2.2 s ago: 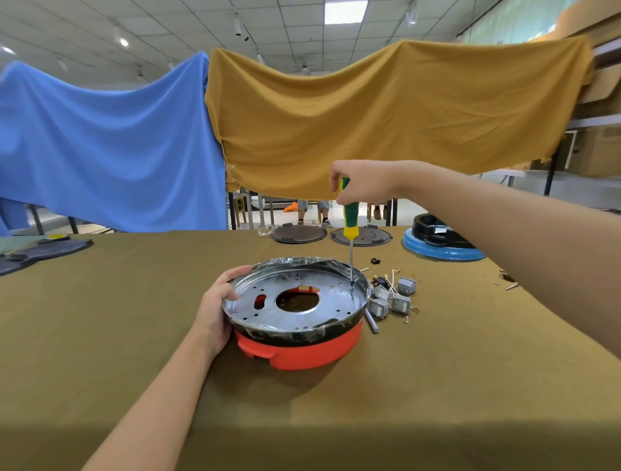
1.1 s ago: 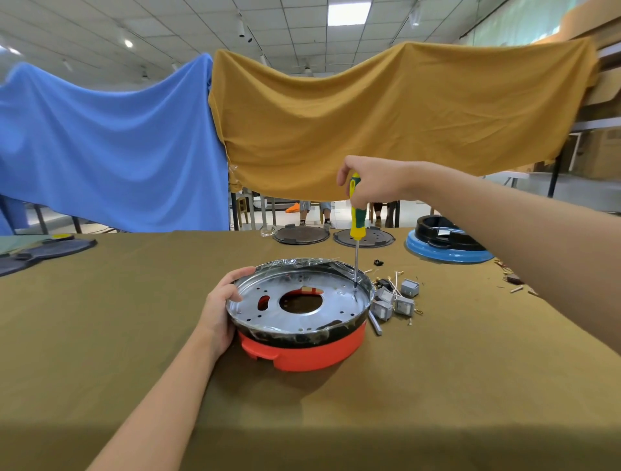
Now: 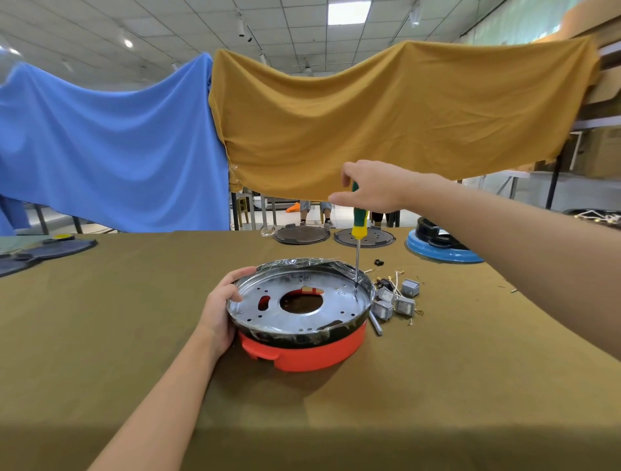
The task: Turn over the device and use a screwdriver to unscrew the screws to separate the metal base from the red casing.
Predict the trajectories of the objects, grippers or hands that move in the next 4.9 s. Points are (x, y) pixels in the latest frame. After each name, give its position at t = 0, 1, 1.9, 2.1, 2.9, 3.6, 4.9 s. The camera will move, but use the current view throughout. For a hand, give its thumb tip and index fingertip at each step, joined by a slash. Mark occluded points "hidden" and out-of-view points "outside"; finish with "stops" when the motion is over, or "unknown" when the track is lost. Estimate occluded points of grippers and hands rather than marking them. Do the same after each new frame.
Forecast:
left hand: (243, 302)/(259, 273) (244, 303)/(259, 273) (244, 303)/(259, 273) (243, 304)/(258, 273) (305, 275)/(308, 264) (356, 288)/(355, 288) (353, 278)/(349, 279)
right hand: (331, 198)/(346, 188) (338, 197)/(338, 188) (345, 206)/(340, 192) (335, 201)/(349, 193) (333, 197)/(346, 193) (350, 201)/(334, 191) (355, 195)/(344, 182)

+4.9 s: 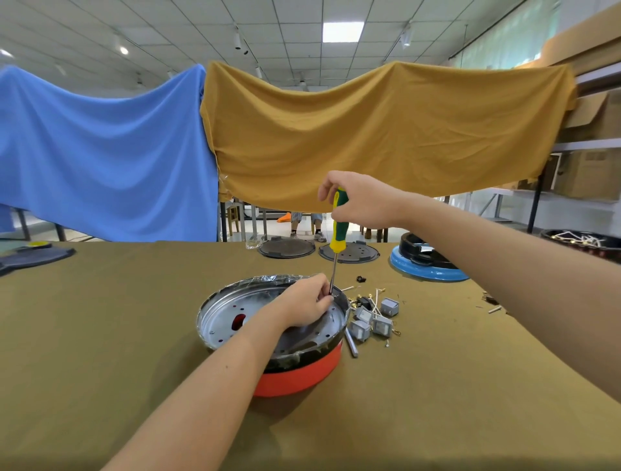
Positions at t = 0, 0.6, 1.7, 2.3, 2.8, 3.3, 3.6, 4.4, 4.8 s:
green and yellow screwdriver: (338, 244) (355, 267) (376, 279) (395, 282) (398, 302) (394, 318) (398, 316) (369, 282) (362, 270)
small metal screw: hidden (299, 296) (328, 292) (367, 294) (379, 320) (389, 343) (392, 346) hidden hidden
left hand: (331, 296)/(327, 298) (297, 296)/(299, 298) (320, 282)/(324, 285) (366, 292)/(367, 302) (349, 329)/(342, 327) (348, 299)/(339, 316) (244, 284)/(240, 271) (203, 292)/(214, 278) (209, 292)/(218, 292)
right hand: (331, 215)/(321, 201) (375, 248)/(379, 241) (384, 290)/(376, 287) (367, 299)/(367, 299) (392, 321)/(392, 322) (393, 340)/(392, 336) (393, 339)/(396, 340) (339, 306)/(351, 306) (333, 286)/(345, 289)

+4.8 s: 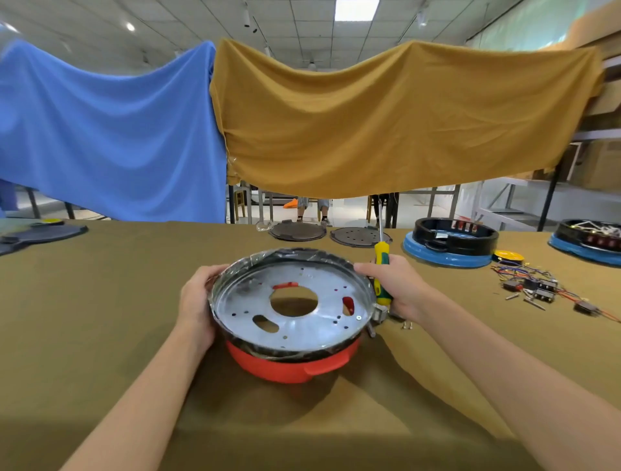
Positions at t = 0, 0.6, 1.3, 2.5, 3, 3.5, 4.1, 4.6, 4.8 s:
green and yellow screwdriver: (381, 251) (388, 243) (375, 261) (357, 254) (378, 248) (382, 249) (382, 246) (366, 237) (357, 234)
left hand: (227, 269)/(235, 269) (222, 272)/(229, 258) (223, 282)/(233, 265) (228, 292)/(247, 270) stops
right hand: (352, 267)/(363, 270) (361, 273)/(378, 265) (354, 285)/(369, 284) (365, 259)/(371, 246) (385, 217)/(396, 221) (386, 218)/(398, 222) (383, 217)/(394, 217) (356, 214)/(364, 201) (341, 209)/(353, 193)

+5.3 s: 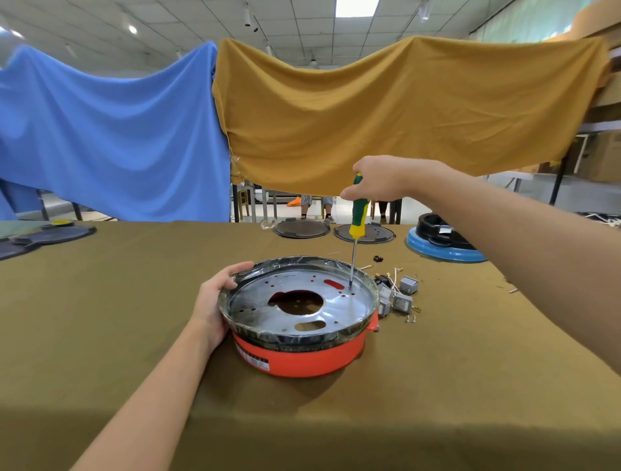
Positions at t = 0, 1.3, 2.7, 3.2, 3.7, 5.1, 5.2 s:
right hand: (338, 193)/(363, 193) (336, 194)/(356, 191) (347, 194)/(345, 192) (344, 195)/(350, 193) (330, 195)/(349, 192) (333, 204)/(360, 192) (334, 196)/(373, 189)

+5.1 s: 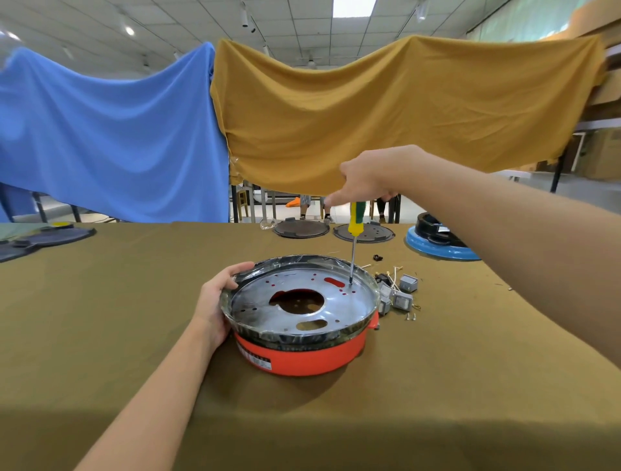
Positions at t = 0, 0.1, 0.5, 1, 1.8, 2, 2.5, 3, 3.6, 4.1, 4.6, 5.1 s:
left hand: (235, 288)/(254, 269) (235, 288)/(254, 269) (234, 288)/(254, 268) (235, 288)/(253, 269) (235, 287)/(255, 268) (235, 288)/(255, 268) (236, 288)/(254, 268) (235, 288)/(254, 269) (235, 288)/(254, 268) (235, 287)/(254, 269) (236, 288)/(255, 269) (301, 273)/(306, 266)
right hand: (332, 203)/(360, 191) (333, 195)/(372, 187) (324, 195)/(364, 185) (318, 193)/(357, 192) (340, 194)/(329, 200) (315, 192)/(343, 191) (320, 195)/(339, 192) (362, 202)/(351, 195) (337, 193)/(363, 190) (330, 189)/(361, 191) (339, 190)/(361, 189) (353, 198)/(347, 191)

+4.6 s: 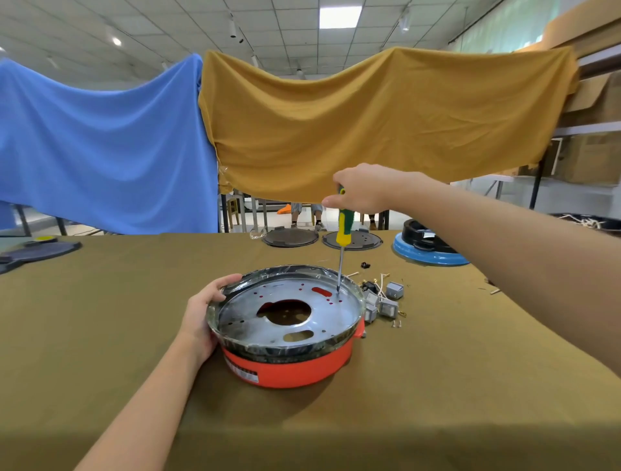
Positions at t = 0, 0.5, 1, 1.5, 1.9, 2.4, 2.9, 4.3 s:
green and yellow screwdriver: (343, 237) (345, 238) (343, 238) (345, 229) (365, 230) (352, 277) (362, 268) (397, 265)
small metal screw: (338, 294) (339, 293) (339, 292) (325, 277) (315, 266) (294, 274) hidden hidden
left hand: (224, 300)/(243, 280) (289, 283)/(294, 276) (336, 290)/(335, 291) (339, 281)/(330, 285) (315, 269)/(314, 269) (282, 272)/(286, 270) (280, 276)/(282, 277) (345, 292)/(349, 289)
right hand: (323, 201)/(345, 200) (337, 209)/(331, 202) (342, 212)/(330, 201) (342, 202)/(334, 192) (384, 207)/(386, 203) (382, 274)/(383, 267) (393, 268)/(392, 259) (380, 281)/(387, 292)

